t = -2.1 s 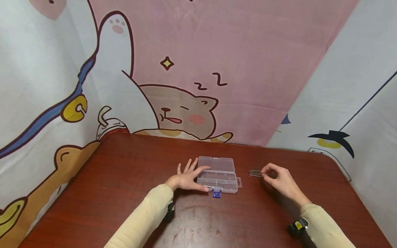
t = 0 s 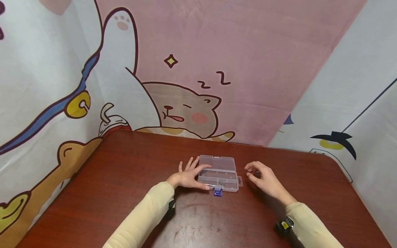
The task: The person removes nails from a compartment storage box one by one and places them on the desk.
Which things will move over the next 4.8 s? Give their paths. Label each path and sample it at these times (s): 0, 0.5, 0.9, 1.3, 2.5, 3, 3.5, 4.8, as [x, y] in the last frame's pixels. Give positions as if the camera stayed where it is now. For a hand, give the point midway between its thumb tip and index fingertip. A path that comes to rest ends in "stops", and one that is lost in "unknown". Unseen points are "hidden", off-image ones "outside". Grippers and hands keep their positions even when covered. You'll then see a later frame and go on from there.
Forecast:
right hand: [251, 172] [229, 177] [217, 184] [211, 184] [207, 184] stops

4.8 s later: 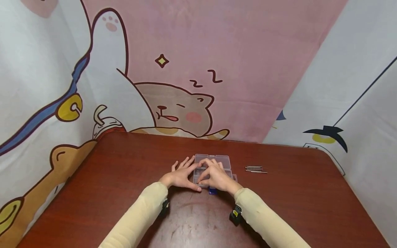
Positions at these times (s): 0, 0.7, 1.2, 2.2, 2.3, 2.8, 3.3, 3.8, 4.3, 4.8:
long silver nail: hidden hidden hidden [199, 173] [199, 172] [209, 171] [223, 170] [233, 171] [246, 171] [252, 169]
right hand: [202, 184] [202, 183] [201, 183] [200, 174] [200, 172] [210, 171] [226, 171] [235, 173] [250, 172] [256, 169]

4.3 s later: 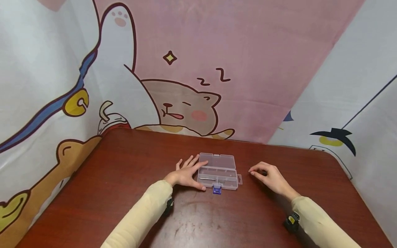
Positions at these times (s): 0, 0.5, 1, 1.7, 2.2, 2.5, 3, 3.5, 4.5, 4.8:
long silver nail: [252, 172] [258, 170] [258, 173] [259, 174] stops
right hand: [255, 173] [261, 170] [261, 173] [257, 174] [242, 177] [232, 177] [220, 182] [217, 181] [213, 181] [212, 181]

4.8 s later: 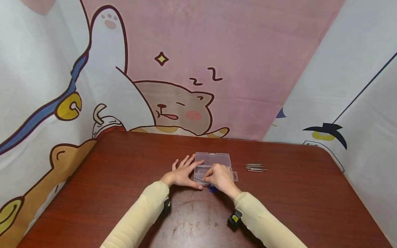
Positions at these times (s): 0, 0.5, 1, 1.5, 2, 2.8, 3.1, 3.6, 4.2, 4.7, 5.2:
long silver nail: [200, 179] [200, 179] [200, 177] [201, 172] [216, 171] [242, 171] [249, 171] [253, 172] [256, 173] hidden hidden
right hand: [208, 180] [206, 180] [206, 178] [207, 174] [223, 174] [249, 173] [256, 173] [260, 174] [263, 174] [253, 176] [238, 176]

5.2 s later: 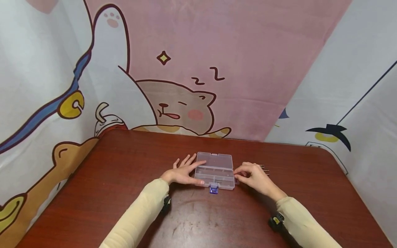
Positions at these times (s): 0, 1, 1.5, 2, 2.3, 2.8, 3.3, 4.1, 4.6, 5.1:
short thin nail: hidden hidden hidden hidden hidden [220, 182] [221, 179] [234, 174] [244, 176] [259, 179]
right hand: [239, 177] [224, 182] [224, 185] [222, 184] [221, 184] [222, 183] [225, 181] [239, 176] [250, 177] [266, 179]

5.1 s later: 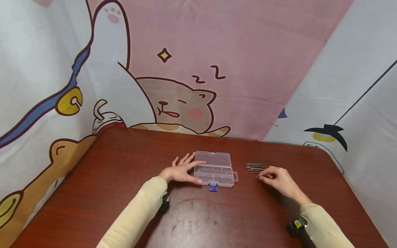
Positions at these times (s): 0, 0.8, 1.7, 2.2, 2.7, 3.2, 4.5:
short thin nail: [257, 178] [274, 177] stops
right hand: [265, 178] [280, 178] [261, 180] [244, 178] [234, 177] [223, 180] [220, 182]

